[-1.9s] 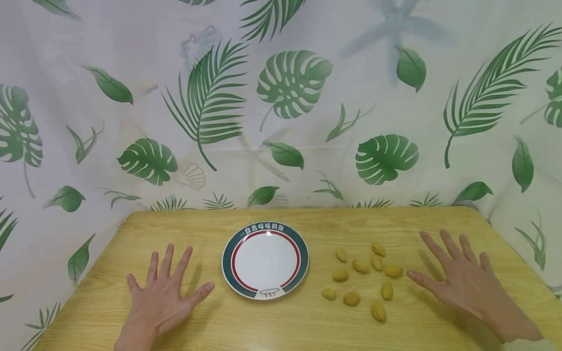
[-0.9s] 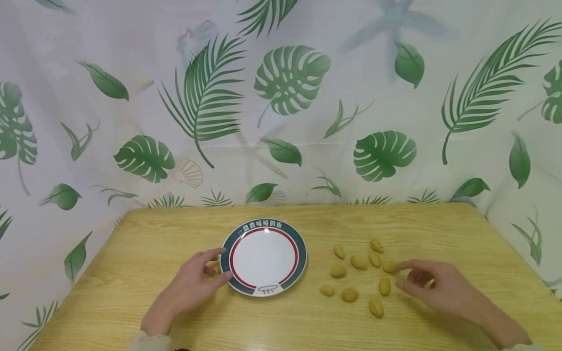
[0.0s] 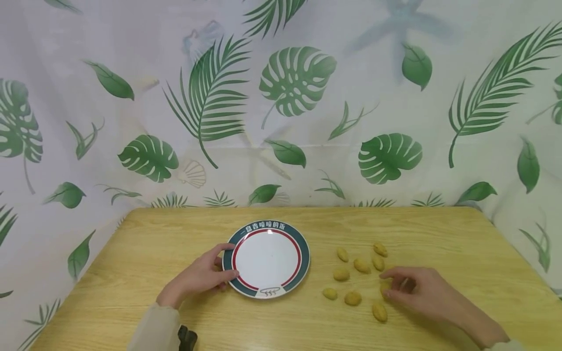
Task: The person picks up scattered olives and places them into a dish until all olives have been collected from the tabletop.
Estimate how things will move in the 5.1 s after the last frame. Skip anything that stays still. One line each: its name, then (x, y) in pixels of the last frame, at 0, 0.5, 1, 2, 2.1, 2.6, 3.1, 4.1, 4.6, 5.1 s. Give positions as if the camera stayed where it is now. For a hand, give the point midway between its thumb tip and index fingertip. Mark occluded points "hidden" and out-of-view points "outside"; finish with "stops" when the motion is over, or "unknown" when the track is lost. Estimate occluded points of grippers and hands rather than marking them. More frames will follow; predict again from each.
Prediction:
yellow-green olive: (385, 288) (383, 287) (382, 288) (378, 278) (374, 274) (353, 260) (329, 254) (291, 254) (275, 259) (268, 266)
right hand: (381, 278) (380, 280) (381, 280) (375, 270) (372, 267) (354, 255) (332, 249) (296, 250) (282, 256) (275, 261)

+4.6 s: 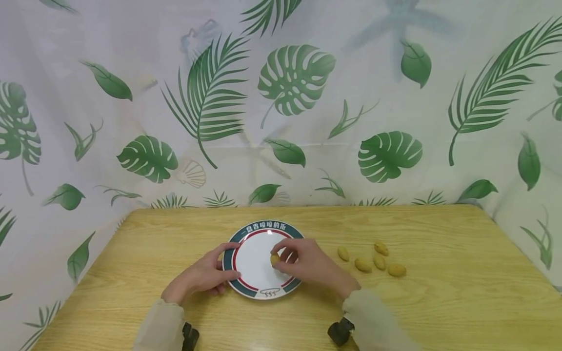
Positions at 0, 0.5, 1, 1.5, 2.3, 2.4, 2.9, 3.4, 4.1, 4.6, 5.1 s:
right hand: (282, 255) (275, 260) (276, 259) (291, 254) (330, 252) (334, 252) (353, 252) (371, 261) (381, 287) (381, 295) (381, 298)

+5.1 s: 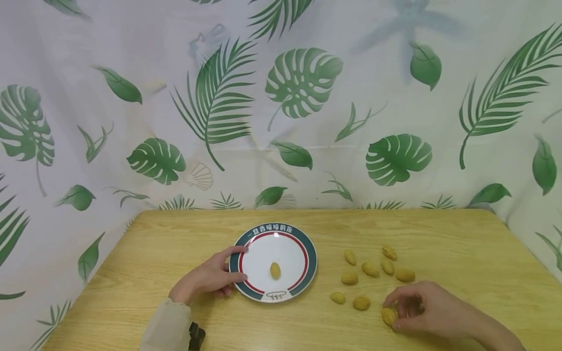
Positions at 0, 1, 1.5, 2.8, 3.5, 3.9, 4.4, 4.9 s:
yellow-green olive: (389, 316) (384, 301) (374, 281) (338, 258) (317, 255) (306, 254) (295, 257) (291, 261)
right hand: (389, 303) (383, 289) (377, 272) (342, 253) (323, 251) (313, 251) (303, 253) (299, 256)

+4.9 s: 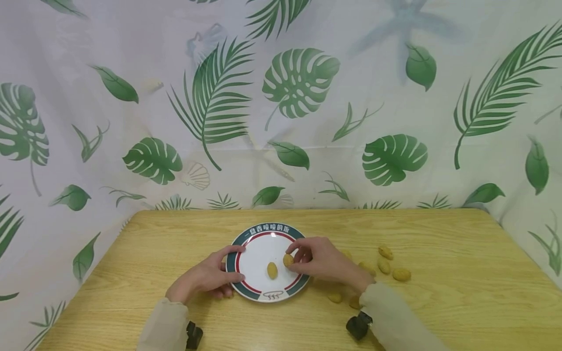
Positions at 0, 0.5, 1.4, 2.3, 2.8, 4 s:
right hand: (296, 256) (295, 256) (318, 251) (351, 245) (372, 244) (384, 256)

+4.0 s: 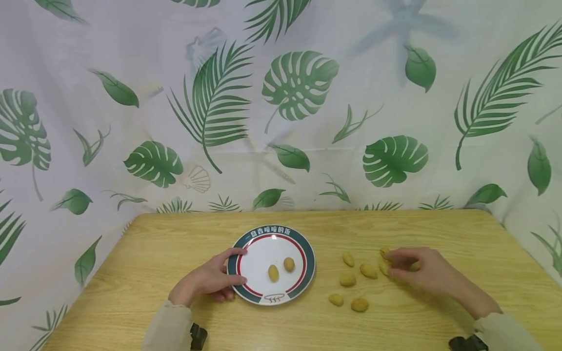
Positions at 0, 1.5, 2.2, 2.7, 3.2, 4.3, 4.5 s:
yellow-green olive: (385, 267) (380, 259) (357, 253) (338, 249) (321, 248) (293, 273) (291, 275)
right hand: (385, 258) (378, 251) (359, 247) (340, 242) (325, 242) (298, 266) (297, 268)

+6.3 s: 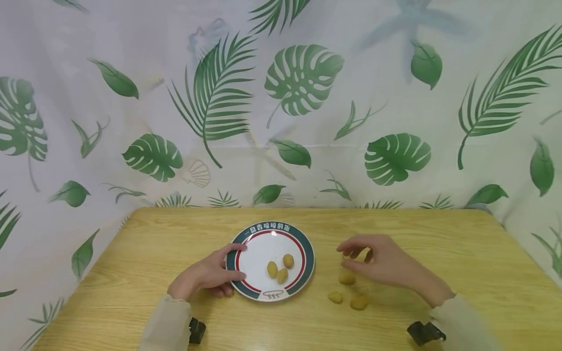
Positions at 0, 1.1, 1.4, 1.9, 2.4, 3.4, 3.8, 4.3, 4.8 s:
yellow-green olive: (403, 275) (403, 275) (403, 275) (401, 276) (395, 275) (373, 253) (358, 245) (334, 237) (316, 237)
right hand: (344, 251) (395, 252) (400, 258) (398, 265) (392, 268) (373, 246) (359, 240) (337, 233) (320, 234)

